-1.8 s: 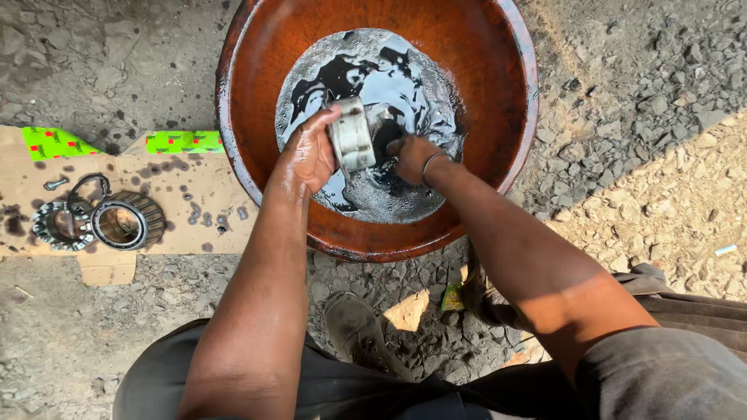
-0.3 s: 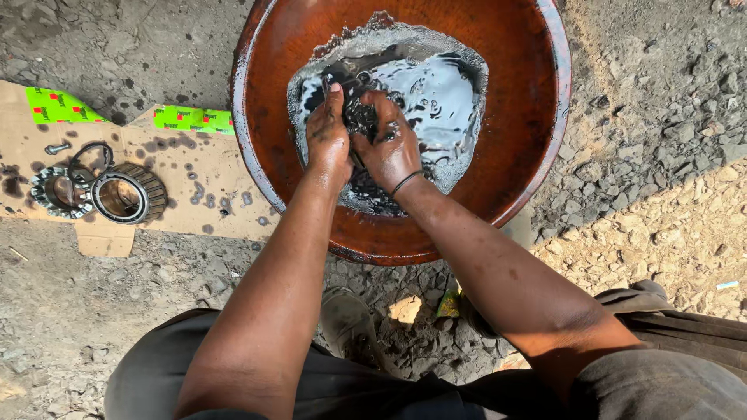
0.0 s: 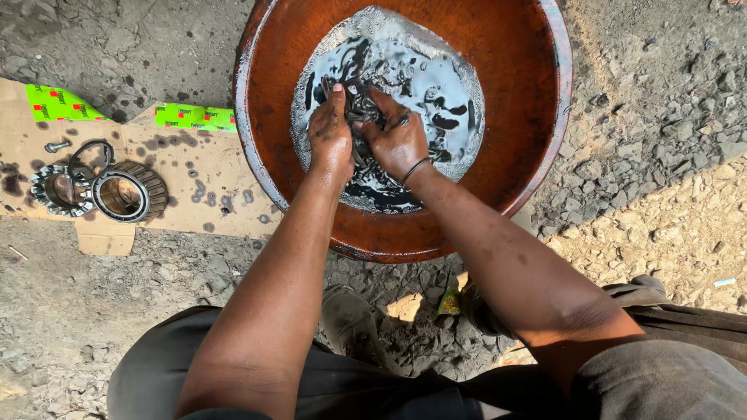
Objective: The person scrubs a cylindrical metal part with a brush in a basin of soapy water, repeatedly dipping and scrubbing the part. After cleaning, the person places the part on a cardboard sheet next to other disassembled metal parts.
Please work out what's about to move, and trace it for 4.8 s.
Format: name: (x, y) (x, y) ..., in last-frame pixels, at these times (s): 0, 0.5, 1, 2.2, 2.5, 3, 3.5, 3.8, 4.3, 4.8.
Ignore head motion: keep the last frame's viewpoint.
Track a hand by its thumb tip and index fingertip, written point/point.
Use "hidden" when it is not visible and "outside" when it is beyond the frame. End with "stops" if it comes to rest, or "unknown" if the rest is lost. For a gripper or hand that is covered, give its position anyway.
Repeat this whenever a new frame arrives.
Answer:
cylindrical silver metal cap: (356, 128) (356, 126) (358, 122) (353, 133) (354, 127) (353, 119) (347, 117) (331, 121) (359, 123) (353, 138)
dark wet scrubbing rag: (364, 107) (364, 101) (370, 96) (356, 110) (400, 99) (409, 127) (400, 103) (331, 112) (348, 51) (336, 76)
left hand: (336, 86)/(346, 94) (333, 82)/(347, 92) (335, 83)/(346, 91) (329, 87)/(343, 93) (329, 85)/(342, 93) (330, 89)/(341, 90) (310, 74)/(332, 89) (307, 73)/(338, 89) (327, 86)/(340, 122) (327, 83)/(351, 99)
right hand: (364, 124)/(372, 91) (356, 124)/(370, 94) (355, 121)/(367, 100) (351, 126)/(371, 105) (379, 106)/(388, 100) (400, 151)/(405, 129) (383, 126)/(383, 110) (348, 135)/(339, 106) (343, 71)/(353, 70) (351, 86)/(350, 76)

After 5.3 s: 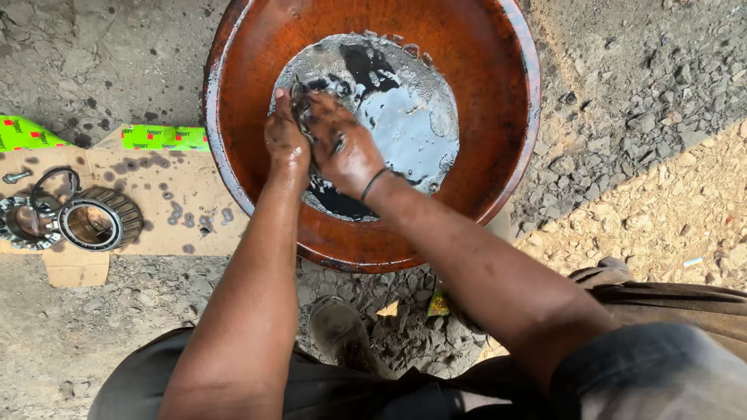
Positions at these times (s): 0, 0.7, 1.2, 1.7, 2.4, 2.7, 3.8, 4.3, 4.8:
cylindrical silver metal cap: (313, 140) (317, 144) (334, 159) (335, 146) (335, 139) (347, 128) (328, 133) (321, 139) (322, 139)
dark wet scrubbing rag: (306, 108) (306, 104) (318, 106) (330, 108) (318, 101) (330, 69) (315, 107) (314, 112) (311, 105)
left hand: (283, 94)/(318, 108) (286, 94)/(316, 110) (296, 90)/(324, 107) (302, 86)/(331, 111) (308, 94)/(330, 108) (313, 89)/(327, 124) (289, 91)/(310, 100) (285, 90)/(319, 106) (281, 89)/(314, 102)
right hand: (323, 129)/(311, 112) (324, 116)/(315, 103) (326, 111)/(333, 101) (332, 117)/(331, 109) (330, 98)/(333, 97) (336, 96)/(343, 94) (335, 125)/(322, 117) (326, 124)/(311, 104) (325, 117)/(319, 101)

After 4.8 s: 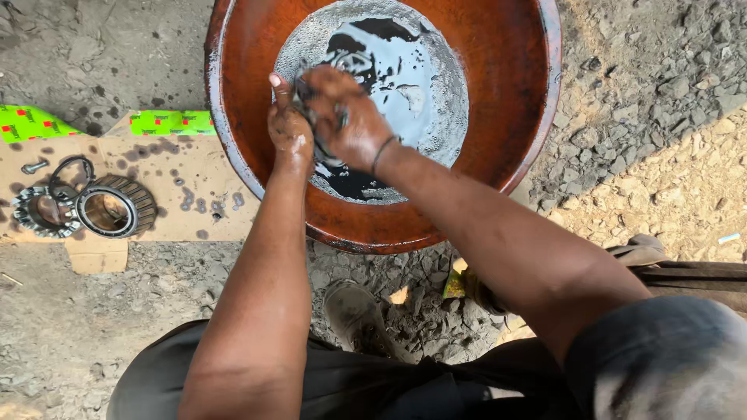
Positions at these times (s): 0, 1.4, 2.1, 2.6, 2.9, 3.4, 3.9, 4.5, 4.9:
cylindrical silver metal cap: (320, 128) (324, 133) (333, 129) (331, 133) (332, 126) (323, 135) (316, 147) (321, 151) (326, 147)
dark wet scrubbing rag: (306, 93) (314, 107) (304, 90) (344, 55) (339, 48) (327, 82) (294, 129) (299, 121) (304, 114)
left hand: (273, 78)/(310, 90) (278, 82)/(314, 101) (287, 83)/(307, 121) (284, 119)/(305, 130) (287, 123)/(302, 123) (273, 107)/(293, 112) (268, 109)/(297, 115) (256, 107)/(290, 120) (263, 105)/(299, 134)
right hand: (321, 104)/(313, 89) (325, 117)/(309, 104) (319, 94)/(307, 90) (348, 75)/(342, 64) (348, 77)/(344, 67) (342, 99)/(342, 90) (313, 150)/(302, 140) (306, 128)/(301, 124) (314, 122)/(303, 119)

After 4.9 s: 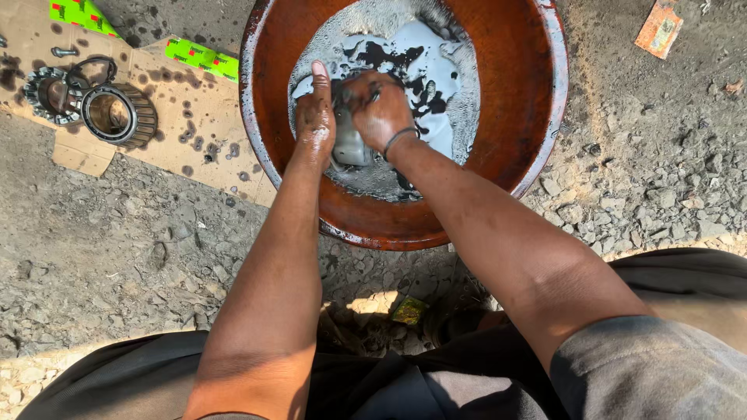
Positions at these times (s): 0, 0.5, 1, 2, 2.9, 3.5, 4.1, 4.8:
cylindrical silver metal cap: (349, 133) (349, 134) (340, 131) (349, 128) (348, 135) (345, 132) (352, 125) (347, 117)
dark wet scrubbing rag: (347, 93) (349, 92) (340, 99) (351, 79) (346, 99) (340, 96) (350, 87) (388, 128)
left hand: (311, 69)/(327, 111) (316, 60)/(331, 94) (305, 57)/(328, 95) (310, 60)/(319, 108) (313, 58)/(323, 109) (309, 56)/(318, 104) (312, 58)/(322, 105) (322, 68)/(324, 81)
right hand: (353, 104)/(344, 98) (358, 96)/(358, 83) (344, 115)/(341, 97) (352, 98)/(352, 87) (350, 94)/(344, 85) (345, 97)/(342, 90) (343, 95)/(340, 90) (398, 138)/(397, 126)

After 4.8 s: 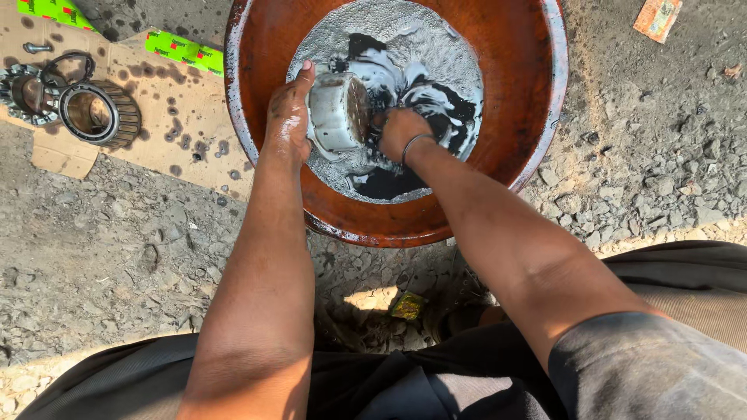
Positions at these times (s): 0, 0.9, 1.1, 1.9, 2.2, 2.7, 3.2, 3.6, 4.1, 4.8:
cylindrical silver metal cap: (338, 113) (335, 109) (320, 111) (335, 117) (356, 130) (340, 122) (340, 125) (340, 125) (341, 116) (345, 123)
dark wet scrubbing rag: (381, 123) (330, 67) (316, 74) (335, 88) (353, 78) (334, 77) (341, 83) (348, 61) (349, 59) (344, 68)
left hand: (310, 64)/(313, 77) (311, 64)/(326, 66) (291, 57)/(316, 67) (313, 66)/(332, 84) (334, 86)/(340, 108) (316, 74)/(329, 92) (320, 71)/(331, 92) (319, 78)/(332, 91) (323, 84)/(334, 96) (324, 84)/(340, 98)
right hand: (392, 132)/(390, 120) (340, 84)/(334, 73) (331, 111)/(319, 94) (340, 96)/(338, 86) (345, 86)/(348, 79) (335, 89)/(332, 80) (338, 92)/(343, 81) (340, 87)/(351, 75) (349, 101)/(359, 91) (338, 90)/(352, 86)

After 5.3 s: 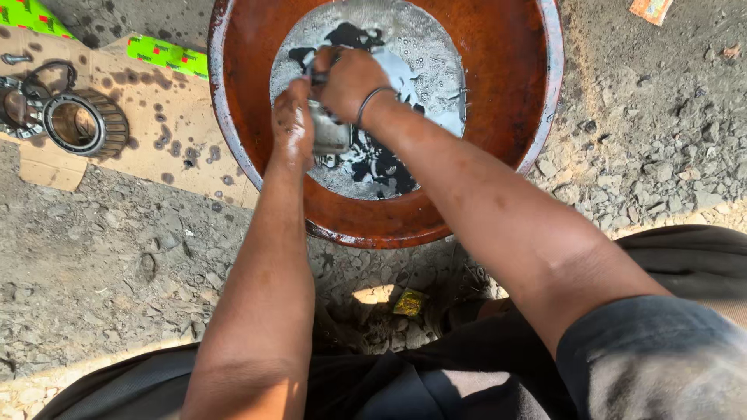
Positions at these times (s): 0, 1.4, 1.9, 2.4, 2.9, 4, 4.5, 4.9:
cylindrical silver metal cap: (329, 121) (311, 124) (331, 126) (328, 128) (320, 128) (331, 126) stops
dark wet scrubbing rag: (320, 72) (303, 85) (317, 86) (320, 87) (313, 84) (316, 83) stops
left hand: (300, 82)/(318, 91) (286, 69)/(310, 72) (286, 72)/(309, 74) (291, 73)/(305, 70) (283, 76)/(307, 79) (297, 78)/(317, 81) (301, 80)/(316, 84) (299, 74)/(314, 88)
right hand: (312, 98)/(330, 84) (313, 96)/(312, 97) (311, 105)/(315, 84) (311, 103)/(318, 79) (305, 102)/(311, 77) (311, 115)/(317, 83) (308, 110)/(316, 79) (313, 106)/(312, 76)

